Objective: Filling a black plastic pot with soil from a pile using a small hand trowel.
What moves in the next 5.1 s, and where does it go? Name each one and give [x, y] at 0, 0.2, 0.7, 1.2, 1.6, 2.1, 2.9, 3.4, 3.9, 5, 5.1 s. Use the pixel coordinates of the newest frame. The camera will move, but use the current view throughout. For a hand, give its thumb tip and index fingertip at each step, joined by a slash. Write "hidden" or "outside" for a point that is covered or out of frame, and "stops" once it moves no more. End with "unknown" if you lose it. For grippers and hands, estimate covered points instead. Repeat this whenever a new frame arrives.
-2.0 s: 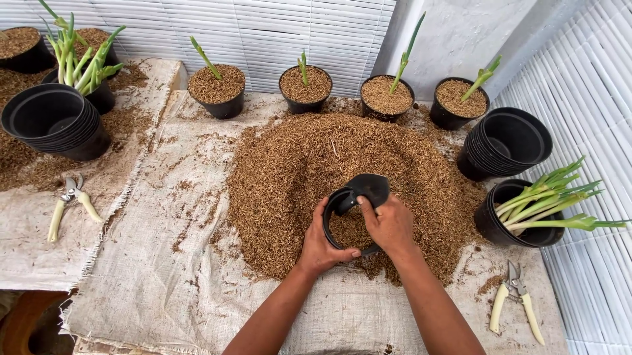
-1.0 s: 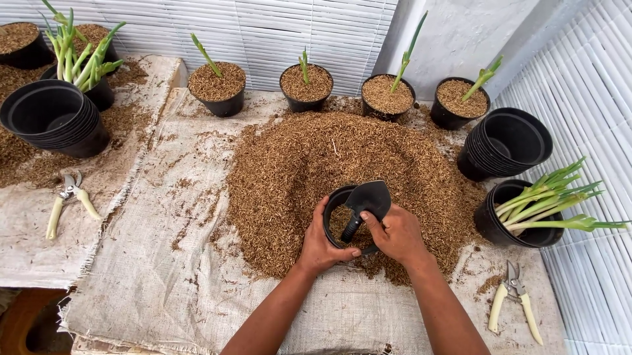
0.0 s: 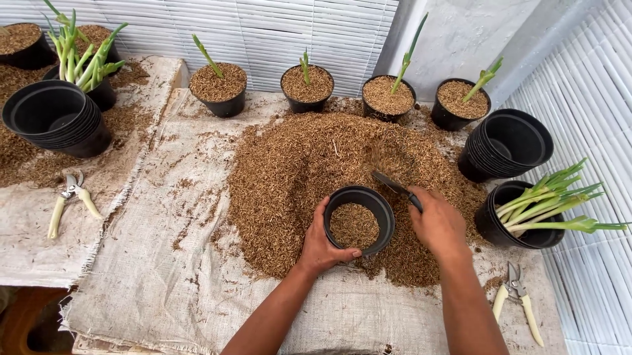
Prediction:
small black hand trowel: [397, 188] [417, 206] [401, 216] [401, 202] [426, 241] [401, 221] [397, 199] [397, 204] [385, 228] [377, 189] [379, 190]
right hand: [412, 211]/[411, 192] [435, 228]/[438, 208] [412, 237]/[412, 230] [416, 222]/[413, 204] [447, 255]/[443, 256] [409, 245]/[410, 241] [412, 218]/[408, 210] [421, 226]/[414, 215] [416, 239]/[410, 232] [371, 204]/[371, 215] [373, 202]/[374, 215]

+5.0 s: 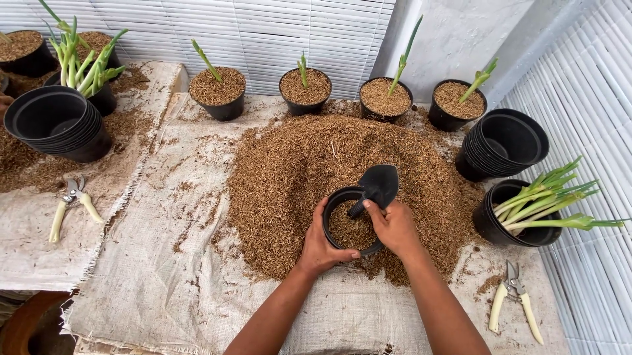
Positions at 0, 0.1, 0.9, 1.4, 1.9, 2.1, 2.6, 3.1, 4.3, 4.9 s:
small black hand trowel: [375, 189] [377, 191] [375, 199] [386, 198] [372, 206] [374, 206] [391, 197] [387, 201] [392, 201] [380, 194]
left hand: [362, 257]/[326, 198] [362, 256]/[326, 198] [341, 232]/[321, 198] [325, 226]/[320, 202] [320, 219]/[319, 194] [326, 223]/[321, 196] stops
right hand: [370, 204]/[370, 215] [372, 202]/[373, 215] [371, 204]/[375, 217] [378, 211]/[385, 232] [364, 212]/[374, 236] [364, 207]/[373, 231] [386, 202]/[394, 221] [378, 213]/[389, 237] [388, 205]/[399, 230] [374, 200]/[386, 225]

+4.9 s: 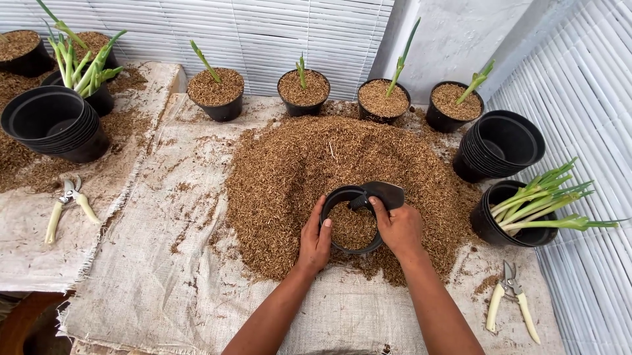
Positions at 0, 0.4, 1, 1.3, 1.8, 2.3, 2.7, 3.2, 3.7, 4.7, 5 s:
small black hand trowel: [378, 195] [364, 196] [362, 200] [367, 203] [366, 205] [379, 202] [391, 203] [393, 195] [375, 202] [375, 201] [372, 191]
right hand: [373, 202]/[384, 226] [358, 201]/[370, 227] [360, 208]/[375, 234] [363, 210]/[379, 237] [362, 214]/[378, 240] [371, 211]/[385, 237] [384, 212]/[398, 237] [388, 206]/[400, 232] [369, 206]/[382, 231] [373, 210]/[385, 235] [361, 211]/[370, 213]

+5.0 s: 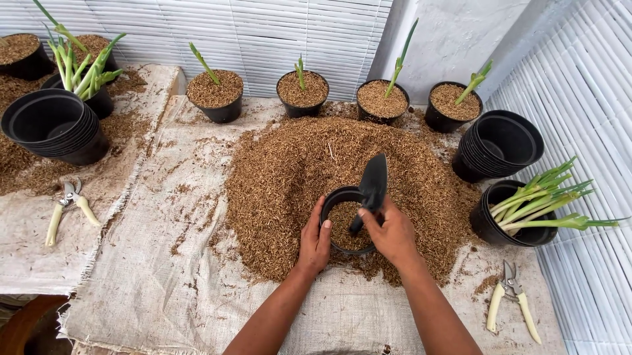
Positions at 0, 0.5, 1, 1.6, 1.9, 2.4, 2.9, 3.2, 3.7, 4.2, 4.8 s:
small black hand trowel: [371, 190] [400, 203] [407, 236] [396, 201] [409, 211] [396, 218] [390, 208] [391, 201] [392, 204] [382, 229] [376, 183]
right hand: [361, 210]/[370, 212] [410, 226]/[408, 208] [422, 253]/[419, 245] [407, 225]/[412, 210] [425, 232]/[427, 220] [407, 239]/[408, 234] [392, 225]/[393, 220] [400, 222]/[401, 217] [414, 226]/[412, 218] [411, 241]/[409, 236] [384, 216]/[388, 208]

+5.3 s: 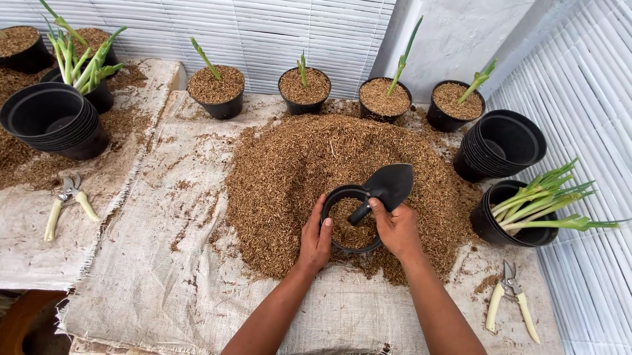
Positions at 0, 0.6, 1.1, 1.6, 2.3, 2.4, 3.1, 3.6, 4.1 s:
small black hand trowel: [383, 190] [382, 198] [385, 197] [377, 201] [397, 197] [399, 197] [389, 189] [375, 191] [369, 197]
right hand: [374, 207]/[374, 215] [375, 203]/[379, 214] [377, 211]/[379, 228] [367, 213]/[379, 241] [389, 206]/[401, 233] [388, 204]/[400, 230] [378, 197]/[384, 222] [364, 199]/[372, 227] [363, 206]/[368, 229]

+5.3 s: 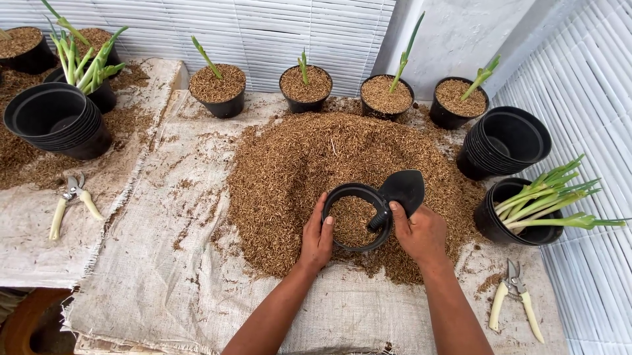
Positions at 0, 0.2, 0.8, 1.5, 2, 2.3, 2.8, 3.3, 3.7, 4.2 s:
small black hand trowel: [398, 196] [396, 193] [386, 208] [396, 194] [395, 192] [395, 192] [379, 203] [398, 193] [384, 175] [404, 203]
right hand: [394, 205]/[404, 230] [392, 205]/[401, 229] [381, 215]/[398, 242] [391, 201]/[396, 222] [386, 200]/[389, 221] [392, 201]/[389, 217] [369, 206]/[376, 229] [390, 202]/[390, 224] [378, 205]/[382, 203] [416, 229]/[419, 210]

